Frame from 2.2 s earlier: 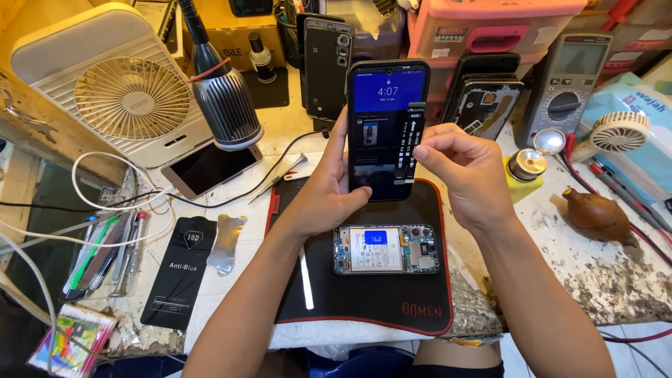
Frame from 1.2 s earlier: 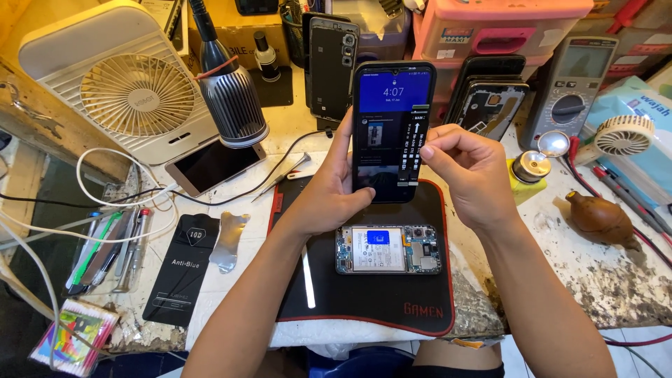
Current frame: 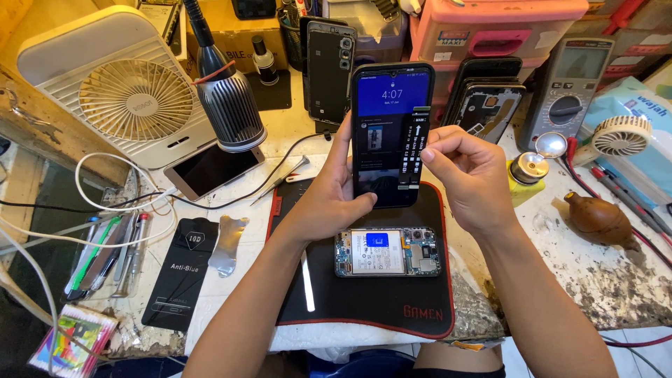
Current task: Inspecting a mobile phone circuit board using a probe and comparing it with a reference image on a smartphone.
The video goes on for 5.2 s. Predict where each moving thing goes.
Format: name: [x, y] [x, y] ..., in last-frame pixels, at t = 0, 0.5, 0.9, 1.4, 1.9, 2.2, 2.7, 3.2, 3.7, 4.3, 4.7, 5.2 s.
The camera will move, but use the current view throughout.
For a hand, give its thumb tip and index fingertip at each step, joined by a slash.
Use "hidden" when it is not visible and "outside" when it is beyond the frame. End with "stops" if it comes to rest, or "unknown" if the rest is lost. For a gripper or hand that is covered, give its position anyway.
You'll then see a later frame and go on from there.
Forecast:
black smartphone: [390, 135] [402, 138] [405, 141] [398, 144] [372, 148] [370, 143] [363, 141] [364, 143] [346, 157] [336, 156] [335, 162] [339, 157]
black flex cable with white print: [415, 148] [436, 159] [442, 165] [428, 169] [395, 157] [405, 147] [407, 149] [408, 149] [391, 162] [384, 177] [382, 181] [386, 173]
left hand: [374, 201]/[357, 109] [386, 205]/[364, 111] [387, 210]/[364, 114] [377, 179]/[376, 129] [357, 157]/[361, 123] [361, 178]/[354, 121] [357, 172]/[344, 117] [371, 180]/[350, 118] [303, 127]/[347, 124] [296, 130]/[329, 123] [284, 122]/[331, 115] [295, 129]/[337, 121]
right hand: [422, 153]/[420, 154] [443, 165]/[446, 166] [450, 169]/[452, 172] [435, 171]/[440, 173] [400, 159]/[400, 161] [414, 153]/[409, 152] [420, 152]/[415, 151] [415, 151]/[409, 147] [399, 161]/[398, 162] [390, 178]/[388, 178] [390, 179]/[387, 181] [392, 174]/[390, 174]

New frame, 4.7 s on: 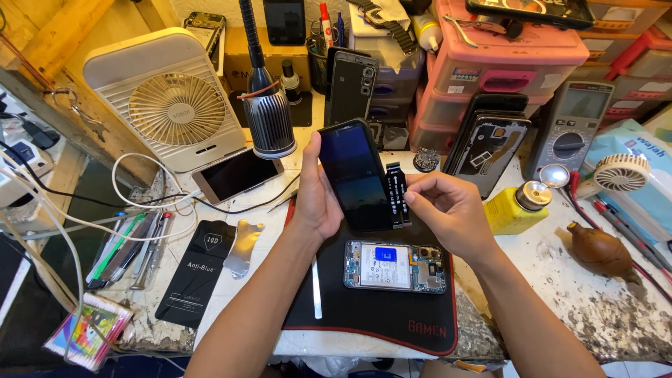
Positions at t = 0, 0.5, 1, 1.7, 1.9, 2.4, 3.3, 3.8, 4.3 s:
black smartphone: [355, 175] [358, 172] [357, 172] [373, 170] [369, 170] [368, 169] [374, 169] stops
black flex cable with white print: [398, 195] [402, 189] [398, 190] [413, 175] [412, 176] [412, 179] [418, 176] [421, 175] [425, 176]
left hand: [312, 137]/[354, 133] [321, 143]/[358, 140] [333, 151]/[355, 146] [353, 163]/[357, 139] [353, 162]/[358, 136] [359, 174]/[363, 141] [358, 170]/[365, 148] [367, 188]/[371, 148] [363, 185]/[370, 143]
right hand: [405, 193]/[402, 196] [407, 189]/[405, 189] [405, 190]/[405, 192] [422, 175]/[418, 175] [421, 176]/[417, 176] [417, 179]/[415, 178] [430, 177]/[424, 174] [432, 177]/[428, 174] [438, 178]/[433, 176]

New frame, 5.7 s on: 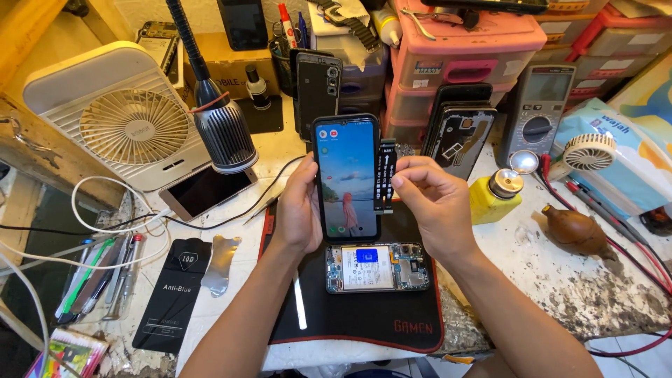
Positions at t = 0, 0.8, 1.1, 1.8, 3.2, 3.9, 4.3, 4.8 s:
black smartphone: [348, 178] [332, 164] [334, 165] [356, 179] [360, 183] [357, 184] [353, 180] [349, 179]
black flex cable with white print: [385, 176] [390, 171] [386, 173] [394, 187] [399, 188] [395, 187] [388, 189] [383, 191]
left hand: [314, 162]/[335, 142] [321, 173]/[312, 138] [299, 153]/[323, 132] [327, 189]/[349, 143] [338, 196]/[350, 149] [310, 182]/[346, 140] [309, 182]/[343, 142] [295, 169]/[340, 148]
right hand: [391, 179]/[387, 180] [398, 172]/[395, 174] [396, 175]/[394, 180] [403, 188]/[402, 192] [409, 188]/[407, 191] [405, 188]/[403, 193] [397, 189]/[397, 193] [393, 191]/[396, 195]

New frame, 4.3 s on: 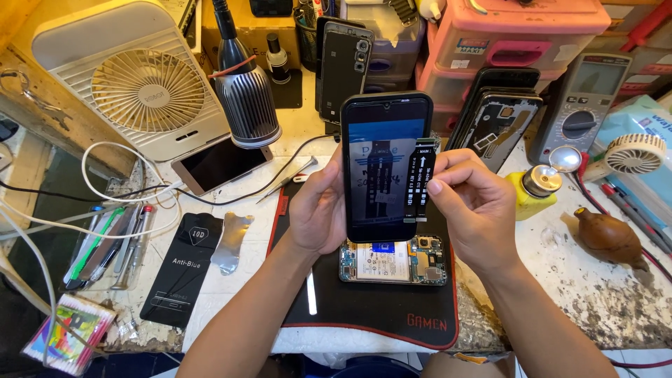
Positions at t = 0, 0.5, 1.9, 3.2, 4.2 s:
left hand: [336, 166]/[376, 125] [321, 152]/[373, 132] [333, 151]/[381, 145] stops

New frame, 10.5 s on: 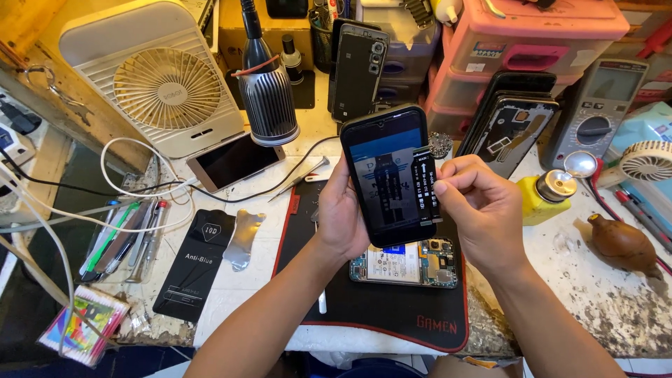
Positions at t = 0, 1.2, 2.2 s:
left hand: [347, 149]/[390, 145] [341, 168]/[386, 155] [333, 167]/[384, 163]
right hand: [432, 183]/[436, 194] [424, 180]/[430, 184] [422, 176]/[426, 182]

